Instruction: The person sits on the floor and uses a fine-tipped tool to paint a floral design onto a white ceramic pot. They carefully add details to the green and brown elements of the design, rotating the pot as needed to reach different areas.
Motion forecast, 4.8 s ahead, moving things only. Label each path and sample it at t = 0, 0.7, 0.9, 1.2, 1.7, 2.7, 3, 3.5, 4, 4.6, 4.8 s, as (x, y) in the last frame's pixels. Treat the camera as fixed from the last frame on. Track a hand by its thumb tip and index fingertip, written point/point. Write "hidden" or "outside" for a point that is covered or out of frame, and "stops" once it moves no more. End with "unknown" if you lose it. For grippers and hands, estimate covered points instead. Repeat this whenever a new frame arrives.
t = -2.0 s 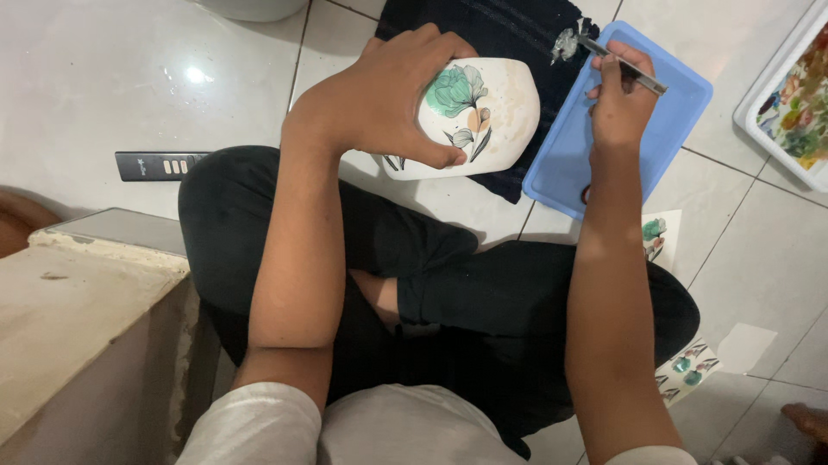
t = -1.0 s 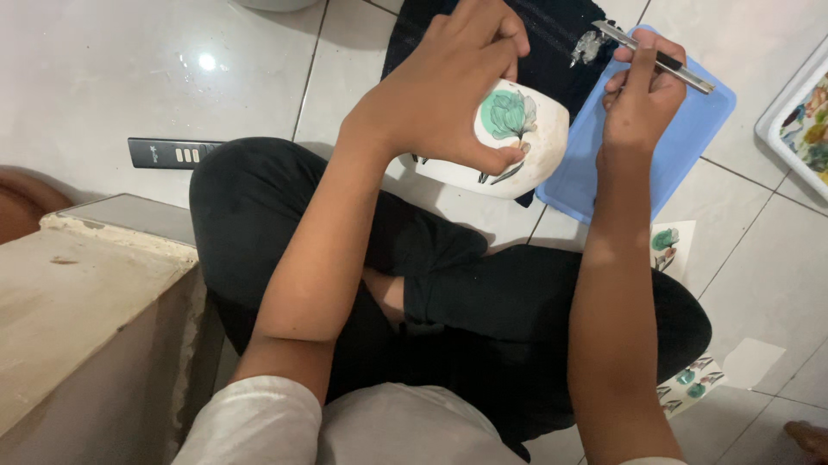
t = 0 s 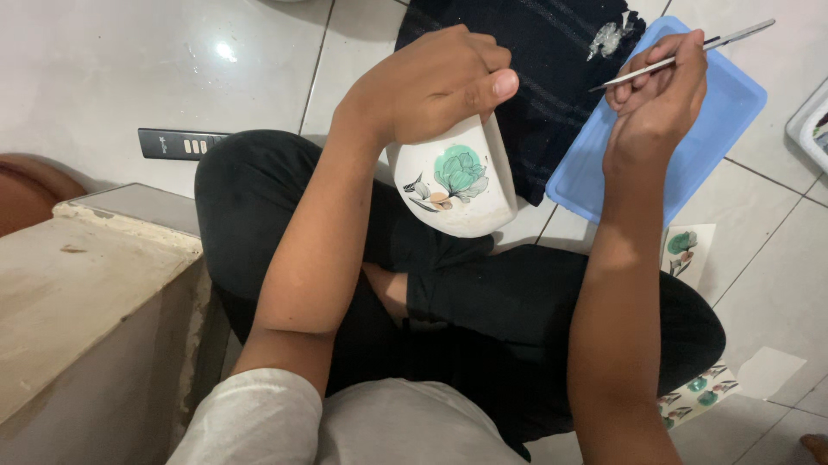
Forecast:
white ceramic pot with floral design: (453, 174) (512, 98) (510, 92) (510, 102) (510, 112) (495, 140) (491, 140) (500, 111) (502, 63) (525, 54) (526, 57)
slim metal craft knife: (683, 56) (670, 65) (660, 78) (647, 82) (668, 88) (627, 105) (633, 102) (640, 96) (631, 89) (663, 66) (659, 68)
left hand: (511, 82)/(467, 111) outside/(460, 41) outside/(461, 41) outside/(476, 50) outside/(470, 62) (532, 46)/(477, 100) (532, 43)/(473, 99) outside/(451, 47) (434, 14)/outside (542, 39)/outside (536, 59)/outside
right hand: (698, 40)/(655, 63) (680, 58)/(642, 62) (629, 76)/(630, 77) (599, 86)/(614, 80) (613, 93)/(640, 89) (573, 131)/(608, 108) (576, 126)/(615, 107) (583, 104)/(616, 94) (584, 88)/(601, 78) (653, 54)/(633, 34) (636, 61)/(629, 60)

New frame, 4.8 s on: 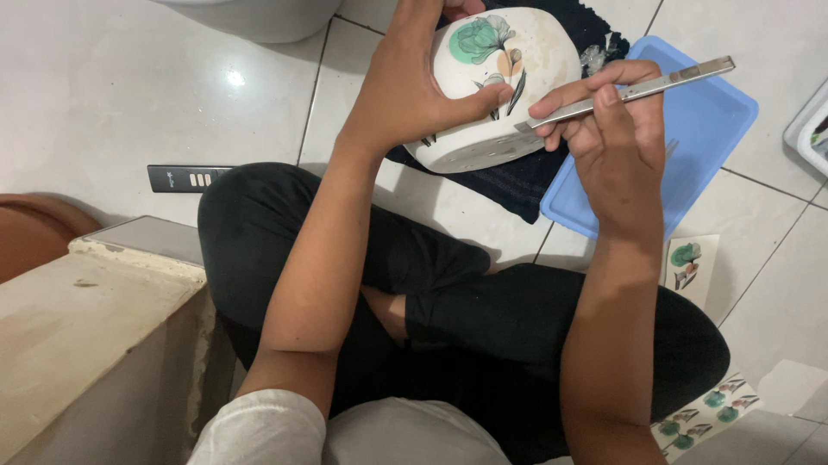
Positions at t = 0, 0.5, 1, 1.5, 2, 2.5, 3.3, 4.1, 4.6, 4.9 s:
white ceramic pot with floral design: (498, 88) (500, 89) (499, 87) (498, 84) (497, 86) (495, 87) (497, 89) (502, 104) stops
left hand: (508, 89)/(477, 13) (512, 106)/(481, 17) (509, 103)/(481, 19) (512, 94)/(477, 13) (505, 105)/(478, 19) (507, 105)/(477, 30) (506, 114)/(471, 41) (512, 149)/(489, 61) (506, 161)/(491, 66) (506, 162)/(487, 69)
right hand: (603, 89)/(598, 87) (602, 89)/(596, 86) (600, 87)/(597, 84) (572, 96)/(597, 93) (564, 100)/(592, 92) (564, 99)/(591, 93) (573, 98)/(596, 87) (552, 123)/(581, 90) (550, 125)/(582, 80) (550, 123)/(582, 75)

